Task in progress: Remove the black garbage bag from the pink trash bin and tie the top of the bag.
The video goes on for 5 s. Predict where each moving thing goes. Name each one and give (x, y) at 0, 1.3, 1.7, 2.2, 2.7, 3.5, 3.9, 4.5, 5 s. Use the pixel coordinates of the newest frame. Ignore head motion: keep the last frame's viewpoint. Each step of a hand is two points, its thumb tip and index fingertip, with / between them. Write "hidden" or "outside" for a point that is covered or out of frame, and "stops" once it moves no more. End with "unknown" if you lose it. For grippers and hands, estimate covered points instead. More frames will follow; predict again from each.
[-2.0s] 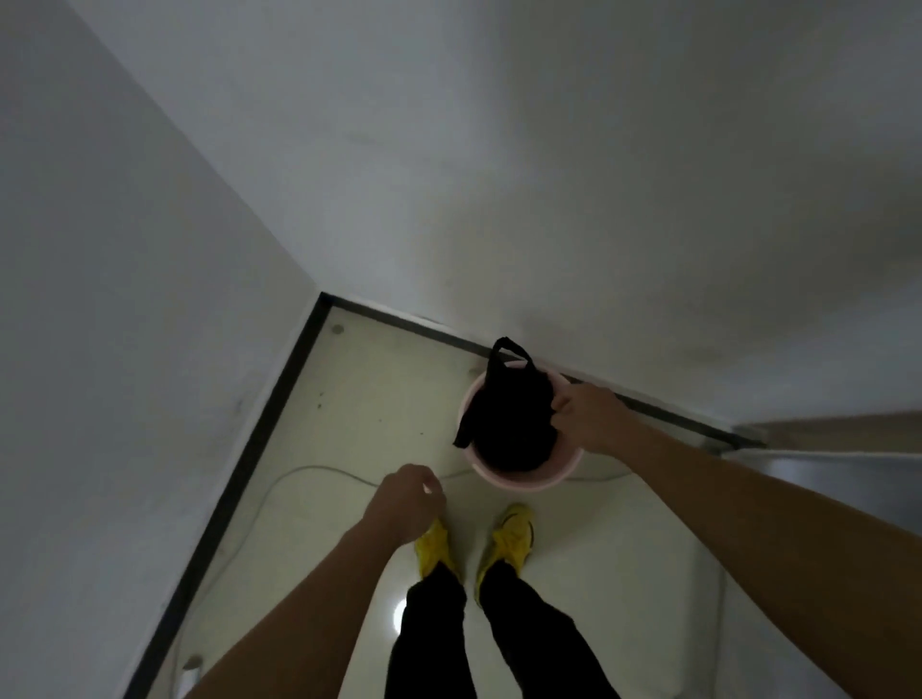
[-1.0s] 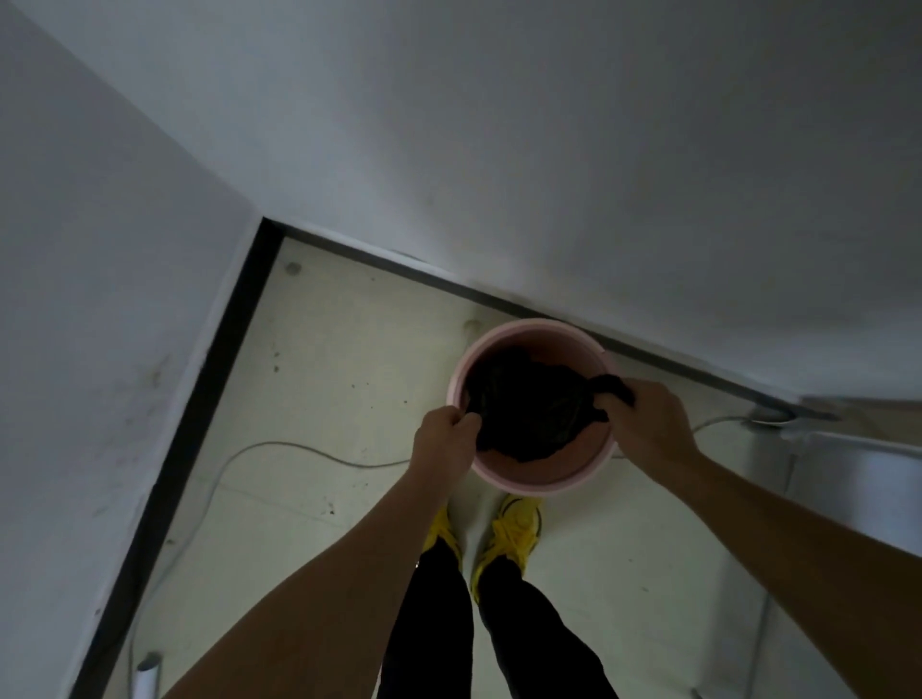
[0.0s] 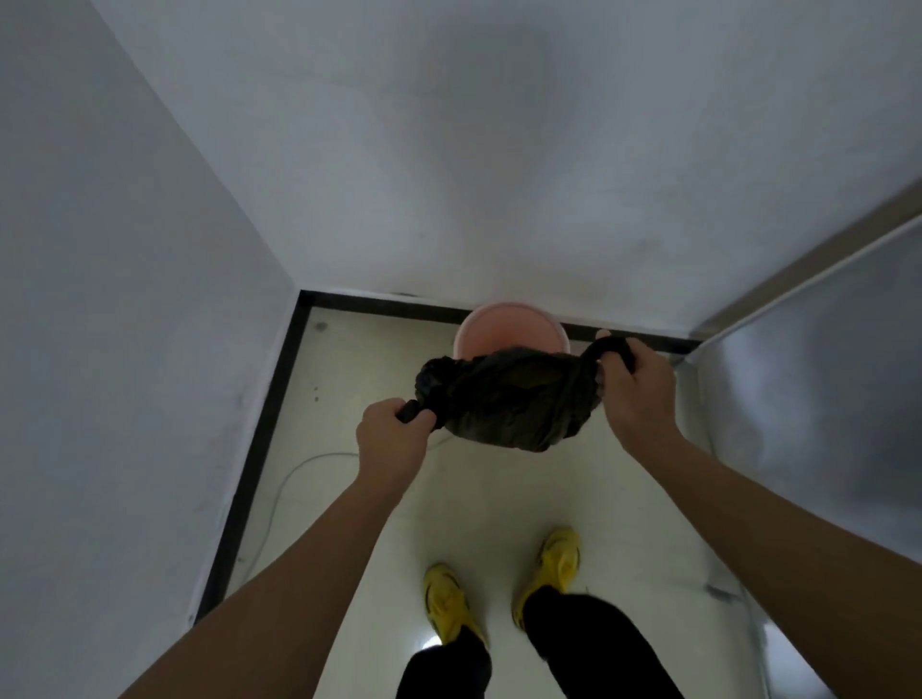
black garbage bag: (511, 398) outside (475, 664) (461, 648) (458, 667) (471, 687) (467, 696) outside (462, 690)
left hand: (428, 418)/(416, 434) outside/(398, 682) (451, 625)/(447, 624) (416, 605)/(428, 597) (398, 629)/(420, 625) (445, 638)/(441, 633) (461, 651)/(455, 632) (441, 656)/(437, 666) (438, 638)/(440, 642)
right hand: (604, 344)/(598, 371) outside (508, 628)/(513, 618) (489, 620)/(491, 606) (513, 618)/(503, 614) (487, 631)/(487, 619) (473, 636)/(470, 626) (455, 678)/(465, 655) (466, 632)/(465, 636)

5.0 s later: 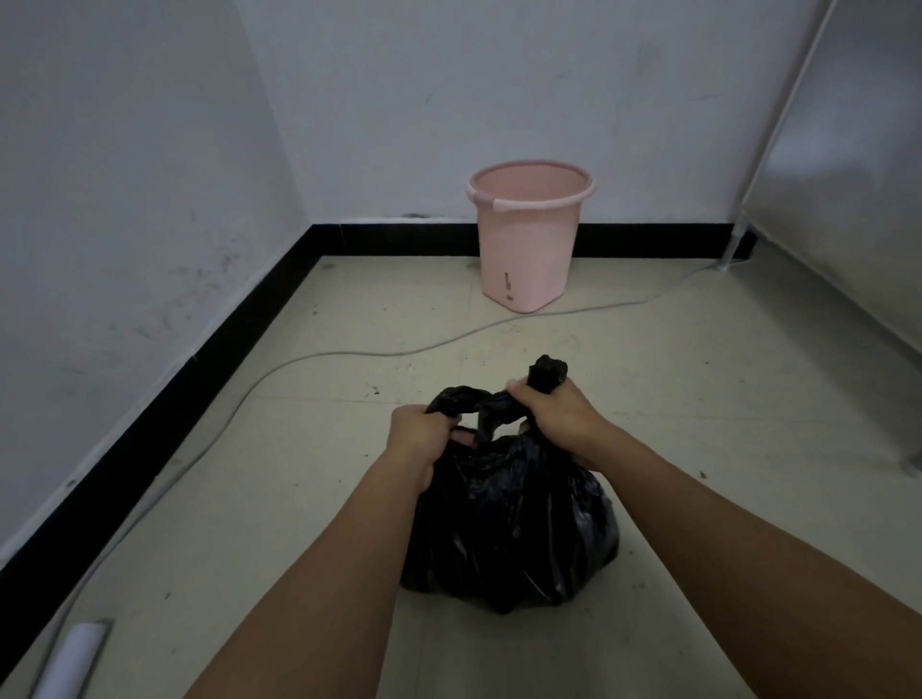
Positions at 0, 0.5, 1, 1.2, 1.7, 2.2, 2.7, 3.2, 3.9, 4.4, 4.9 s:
black garbage bag: (511, 516) (505, 494) (504, 517) (499, 526) (510, 514) (532, 563) (527, 562) (511, 586) (513, 566) (494, 536) (487, 536)
left hand: (461, 426)/(466, 428) (421, 391)/(420, 396) (438, 444)/(422, 473) (465, 463)/(427, 477) (448, 454)/(418, 482) (478, 391)/(461, 414) (430, 356)/(427, 363) (428, 366)/(427, 369) (425, 454)/(429, 457) (486, 484)/(476, 472) (459, 473)/(466, 475)
right hand: (507, 381)/(506, 401) (582, 357)/(559, 386) (597, 395)/(588, 424) (545, 441)/(550, 453) (589, 387)/(570, 397) (489, 436)/(490, 431) (515, 427)/(523, 451) (469, 472)/(497, 481) (517, 457)/(517, 471) (520, 439)/(501, 446) (493, 466)/(499, 462)

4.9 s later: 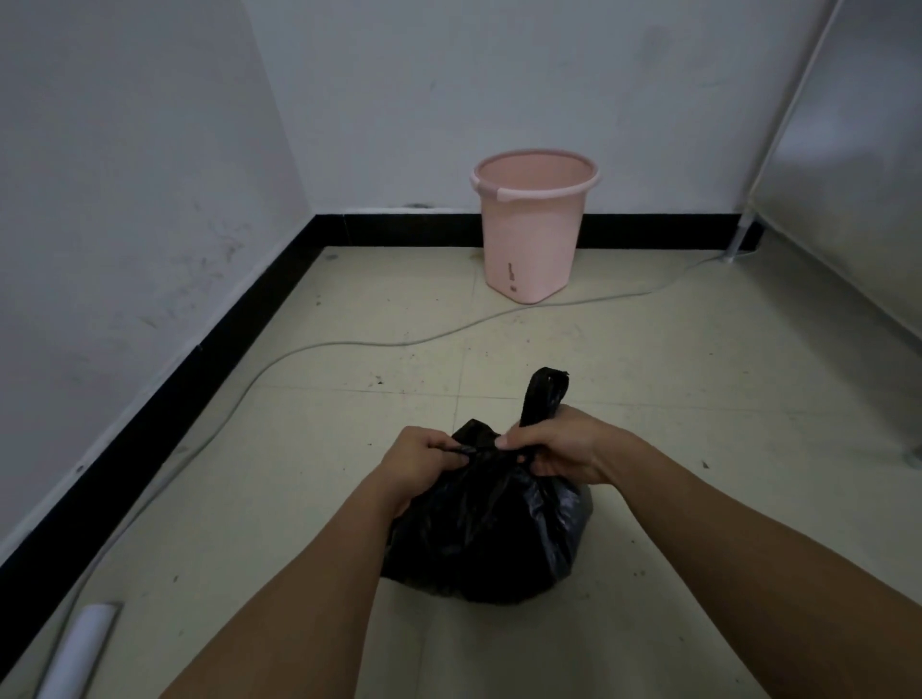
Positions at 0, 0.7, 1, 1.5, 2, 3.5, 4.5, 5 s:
black garbage bag: (490, 522) (497, 519) (489, 513) (490, 543) (513, 552) (511, 552) (513, 563) (530, 594)
left hand: (462, 460)/(469, 462) (488, 469)/(490, 467) (474, 458)/(475, 458) (466, 491)/(472, 488) (520, 485)/(510, 472) (488, 439)/(490, 439) (510, 418)/(529, 442) (536, 463)/(569, 470)
right hand: (495, 453)/(502, 449) (538, 421)/(537, 410) (532, 435)/(530, 425) (515, 449)/(525, 452) (555, 425)/(557, 443) (597, 389)/(617, 407) (565, 393)/(575, 411) (561, 389)/(576, 410)

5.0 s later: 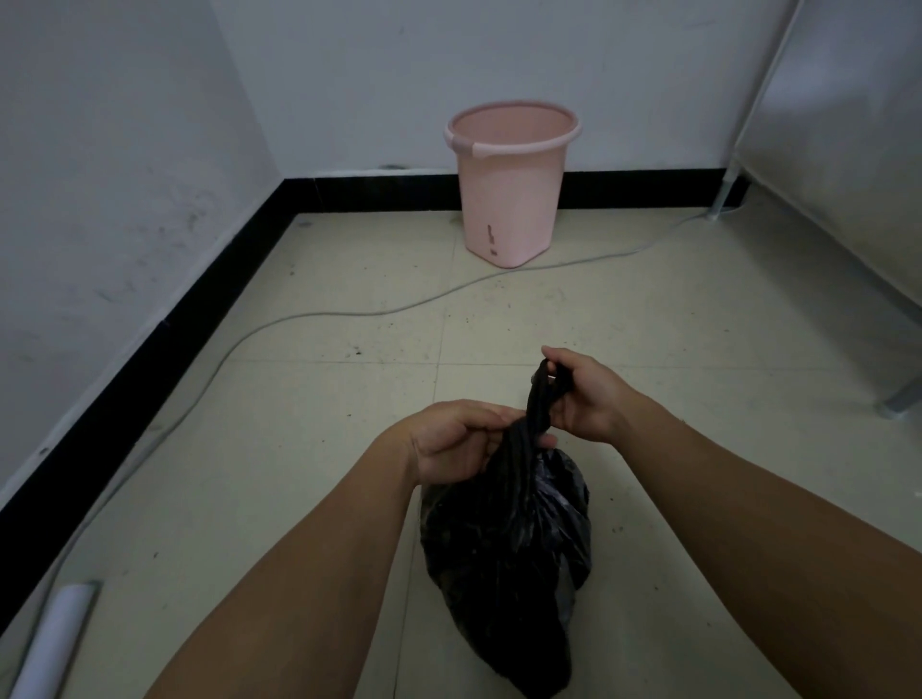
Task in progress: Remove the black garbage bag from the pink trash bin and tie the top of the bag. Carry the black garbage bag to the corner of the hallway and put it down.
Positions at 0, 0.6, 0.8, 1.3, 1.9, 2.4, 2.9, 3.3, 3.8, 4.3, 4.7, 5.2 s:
black garbage bag: (507, 555) (493, 543) (485, 534) (487, 521) (477, 524) (479, 492) (473, 487) (467, 492) (458, 468) (390, 372) hidden hidden
left hand: (511, 427)/(545, 433) (491, 443)/(466, 427) (457, 424)/(453, 433) (452, 398)/(453, 409) (428, 427)/(426, 417) (424, 394)/(414, 386) (448, 406)/(461, 388) (439, 420)/(433, 422) (371, 457)/(376, 455) (167, 584)/(173, 590) unknown
right hand: (537, 352)/(552, 372) (524, 367)/(533, 383) (507, 368)/(515, 383) (513, 364)/(520, 380) (505, 369)/(510, 386) (506, 354)/(510, 367) (531, 350)/(536, 362) (536, 353)/(545, 361) (504, 364)/(511, 381) (425, 364)/(483, 363) unknown

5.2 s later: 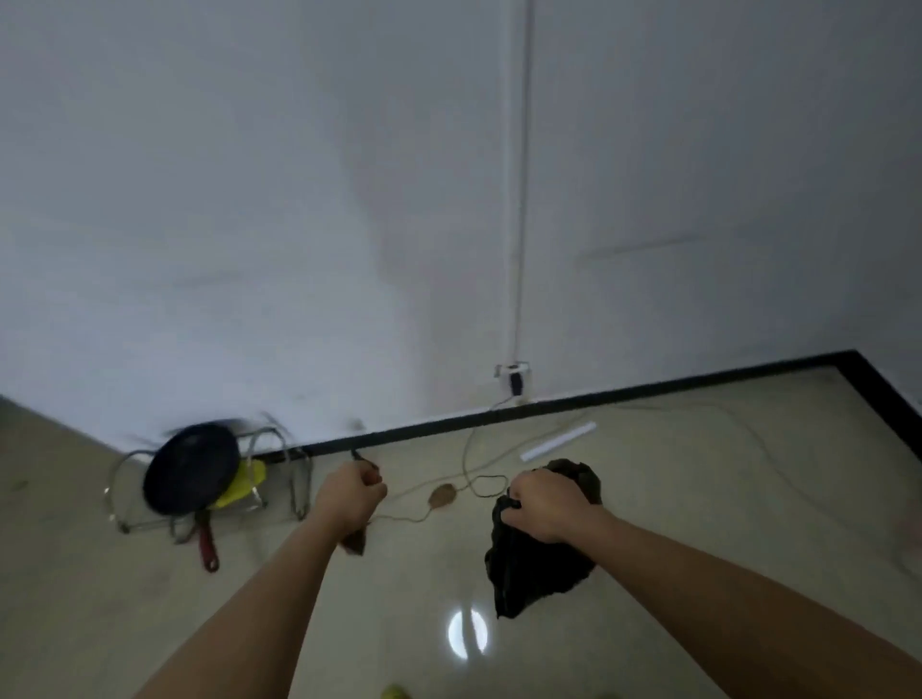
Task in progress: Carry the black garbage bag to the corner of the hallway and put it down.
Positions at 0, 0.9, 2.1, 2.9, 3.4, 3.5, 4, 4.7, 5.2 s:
black garbage bag: (536, 551) outside outside outside outside outside outside outside hidden
left hand: (381, 490)/(379, 490) outside outside outside outside outside outside outside outside
right hand: (505, 511)/(528, 514) outside outside outside outside outside outside outside outside

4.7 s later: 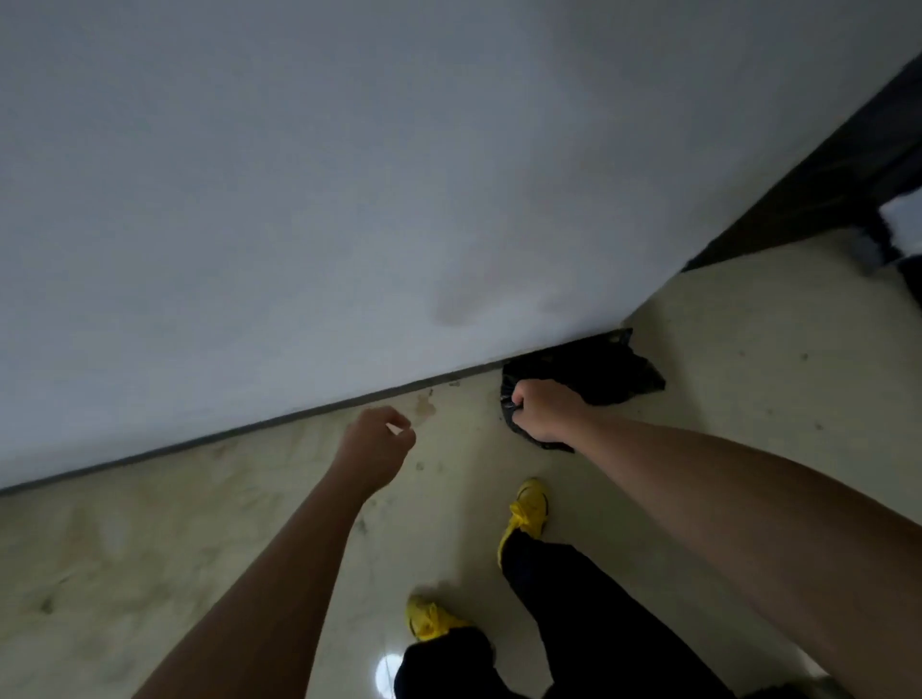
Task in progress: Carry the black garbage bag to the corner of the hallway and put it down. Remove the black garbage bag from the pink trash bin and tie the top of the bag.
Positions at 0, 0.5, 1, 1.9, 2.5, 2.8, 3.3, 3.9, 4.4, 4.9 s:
left hand: (410, 433)/(408, 431) outside outside unknown
right hand: (518, 412)/(523, 409) outside outside unknown

